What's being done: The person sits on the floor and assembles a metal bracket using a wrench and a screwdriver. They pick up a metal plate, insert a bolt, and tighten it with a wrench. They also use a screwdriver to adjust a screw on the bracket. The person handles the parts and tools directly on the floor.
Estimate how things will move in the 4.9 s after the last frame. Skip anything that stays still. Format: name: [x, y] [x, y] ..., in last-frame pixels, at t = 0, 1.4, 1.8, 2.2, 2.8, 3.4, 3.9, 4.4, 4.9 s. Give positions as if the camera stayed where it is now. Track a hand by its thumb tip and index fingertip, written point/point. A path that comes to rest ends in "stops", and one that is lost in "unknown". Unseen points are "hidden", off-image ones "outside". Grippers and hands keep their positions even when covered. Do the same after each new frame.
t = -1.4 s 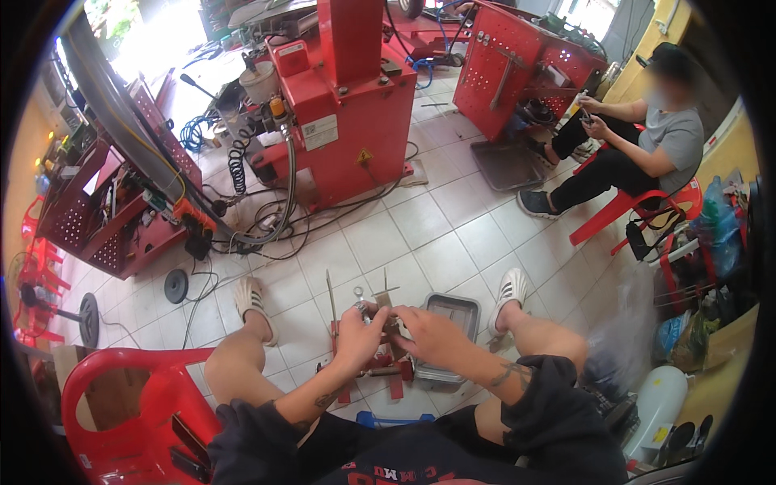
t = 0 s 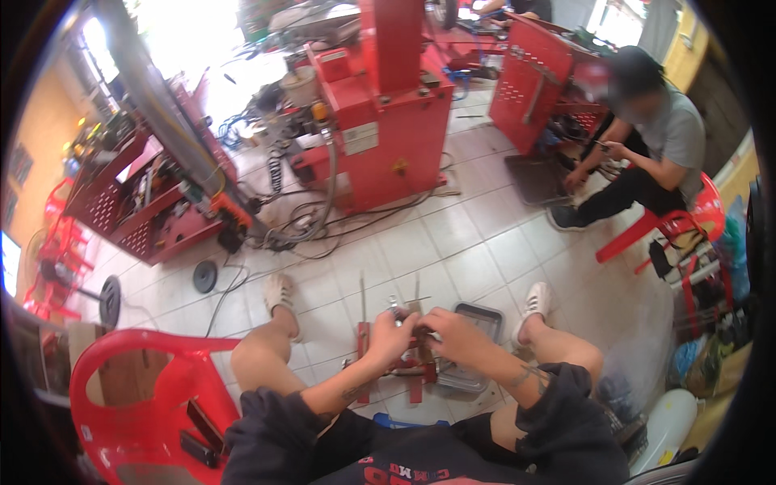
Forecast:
brass-coloured U-shaped metal bracket: [421, 337] [419, 346] [422, 339] [421, 341] [394, 316] [398, 321] [393, 322] [404, 321] [427, 307]
silver combination wrench: [396, 314] hidden [402, 317] [395, 311] [382, 300] [387, 300] [382, 301] [390, 328] [411, 312]
grey metal plate with slotted tab: hidden hidden hidden hidden [444, 358] [450, 351] [456, 357] [484, 330] [423, 300]
left hand: [414, 315]/[414, 323] [417, 325]/[413, 330] [422, 319]/[417, 328] [422, 320]/[416, 327] [394, 290]/[396, 302] [398, 294]/[399, 303] [395, 294]/[395, 306] [393, 292]/[399, 300] [421, 288]/[432, 292]
right hand: [425, 338]/[422, 327] [434, 350]/[415, 346] [427, 342]/[426, 334] [438, 340]/[429, 331] [495, 307]/[489, 307] [447, 359]/[459, 351] [454, 363]/[463, 359] [493, 322]/[499, 318] [454, 295]/[448, 301]

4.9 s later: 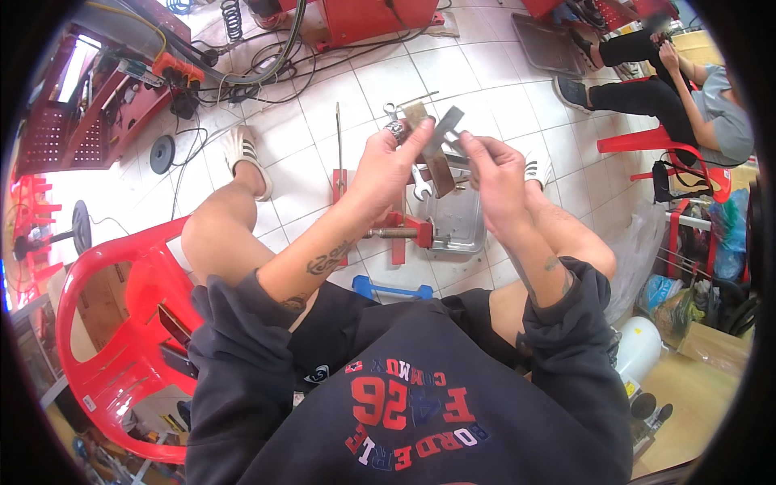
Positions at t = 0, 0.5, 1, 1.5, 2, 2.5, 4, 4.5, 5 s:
brass-coloured U-shaped metal bracket: [429, 148] [421, 165] [410, 158] [419, 145] [420, 149] [420, 150] [423, 154] stops
silver combination wrench: [407, 153] [401, 153] [396, 154] [390, 155] [390, 151] [390, 151] [392, 157] stops
grey metal plate with slotted tab: [445, 131] [446, 137] [429, 135] [454, 131] [450, 135] [449, 140] [451, 146] stops
left hand: [424, 121]/[436, 129] [438, 137]/[434, 144] [410, 125]/[414, 143] [409, 138]/[415, 127] [409, 138]/[417, 121] [407, 139]/[416, 120] [417, 158]/[419, 128] [416, 156]/[421, 128] [416, 158]/[420, 134]
right hand: [468, 136]/[457, 144] [438, 145]/[441, 137] [427, 152]/[429, 169] [435, 142]/[439, 164] [443, 142]/[444, 168] [442, 147]/[442, 172] [442, 149]/[448, 177] stops

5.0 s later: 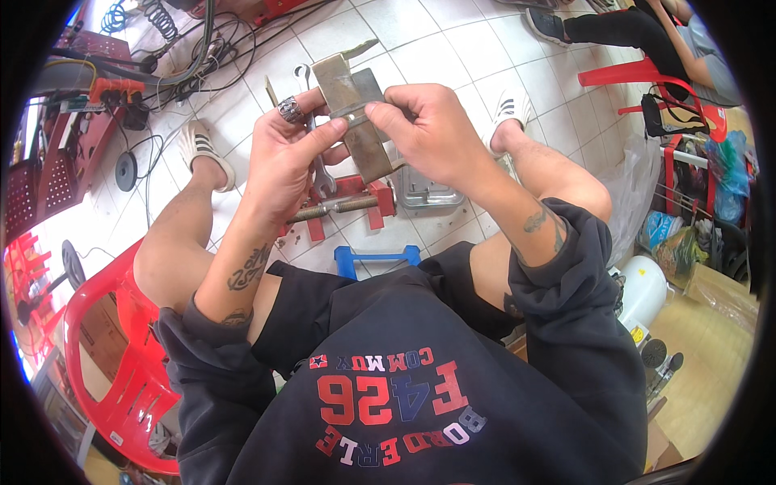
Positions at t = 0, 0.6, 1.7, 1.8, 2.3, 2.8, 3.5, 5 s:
brass-coloured U-shaped metal bracket: [352, 118] [355, 117] [364, 120] [362, 120] [358, 122] [355, 116] [370, 123] [371, 113]
silver combination wrench: [314, 130] [318, 129] [329, 134] [328, 135] [323, 137] [319, 130] [333, 122] [335, 119]
grey metal plate with slotted tab: [371, 103] [374, 104] [381, 102] [379, 102] [376, 103] [372, 96] [385, 99] [383, 90]
small silver bolt: hidden [432, 62] [359, 117] [355, 116] [357, 120] [354, 114] hidden hidden
left hand: [341, 121]/[346, 91] [346, 120]/[347, 95] [361, 122]/[363, 101] [358, 123]/[360, 101] [355, 122]/[357, 99] [351, 121]/[354, 104] [365, 127]/[370, 112] [366, 117]/[373, 101]
right hand: [375, 108]/[393, 130] [425, 65]/[420, 28] [375, 119]/[370, 104] [375, 120]/[369, 107] [378, 125]/[368, 114] [379, 125]/[368, 115] [373, 135]/[385, 126] [374, 114]/[381, 106]

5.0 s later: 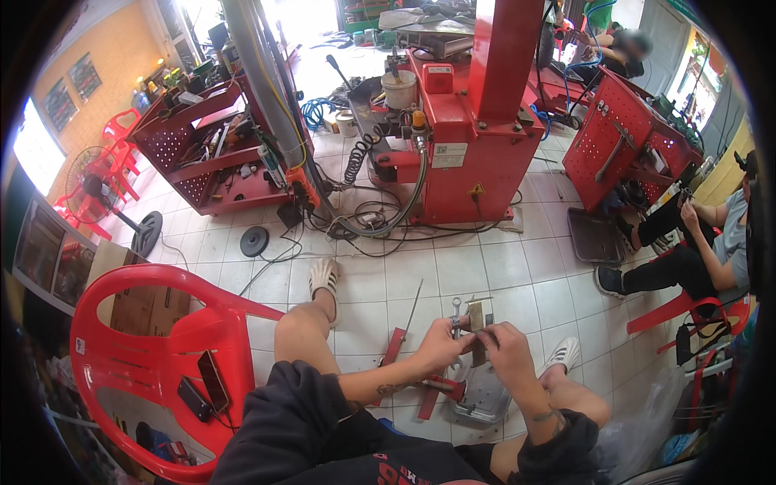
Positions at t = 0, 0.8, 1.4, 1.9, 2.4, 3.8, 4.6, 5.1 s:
brass-coloured U-shaped metal bracket: [478, 335] [478, 337] [475, 338] [477, 339] [478, 341] [487, 350] [487, 336] [484, 328]
silver combination wrench: [457, 330] [457, 333] [454, 334] [456, 334] [459, 336] [464, 340] [541, 318] [524, 331]
grey metal plate with slotted tab: [490, 324] [488, 326] [487, 328] [490, 328] hidden [503, 353] [503, 333] [501, 324]
small silver bolt: hidden hidden hidden hidden hidden [486, 350] [486, 329] [485, 320]
left hand: [475, 336]/[482, 328] [477, 336]/[484, 328] [475, 337]/[480, 329] [476, 337]/[481, 330] [478, 341]/[483, 336] [481, 348]/[492, 335] [481, 327]/[488, 312] [477, 320]/[488, 305]
right hand: [482, 336]/[486, 333] [477, 333]/[485, 335] [481, 344]/[484, 336] [482, 342]/[490, 339] [485, 344]/[493, 341] [495, 317]/[468, 319] [528, 312]/[520, 316] [505, 322]/[509, 307]

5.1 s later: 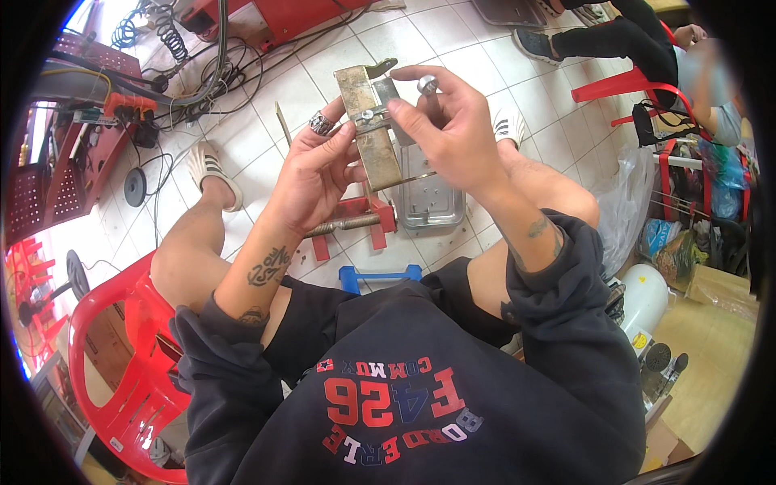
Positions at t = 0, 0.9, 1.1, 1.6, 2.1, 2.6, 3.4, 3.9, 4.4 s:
brass-coloured U-shaped metal bracket: [370, 127] [381, 145] [378, 145] [379, 141] [369, 137] [369, 138] [371, 138] [377, 142] [377, 142]
silver combination wrench: [436, 110] [410, 138] [398, 135] [396, 132] [402, 129] [406, 129] [428, 110] [399, 144] [402, 133]
grey metal plate with slotted tab: [393, 112] [389, 132] [383, 138] [382, 134] [380, 130] [382, 131] [391, 132] stops
small silver bolt: [367, 115] [371, 139] [376, 138] hidden hidden hidden [373, 130] hidden hidden
left hand: [350, 120]/[363, 92] [348, 126]/[378, 116] [335, 117]/[386, 120] [336, 122]/[386, 121] [343, 120]/[373, 109] stops
right hand: [396, 107]/[395, 81] [376, 156]/[372, 128] [371, 158]/[375, 131] [377, 148]/[377, 122] [385, 149]/[381, 125] [387, 155]/[384, 127] [394, 146]/[391, 109] [385, 152]/[376, 132] [390, 147]/[384, 129]

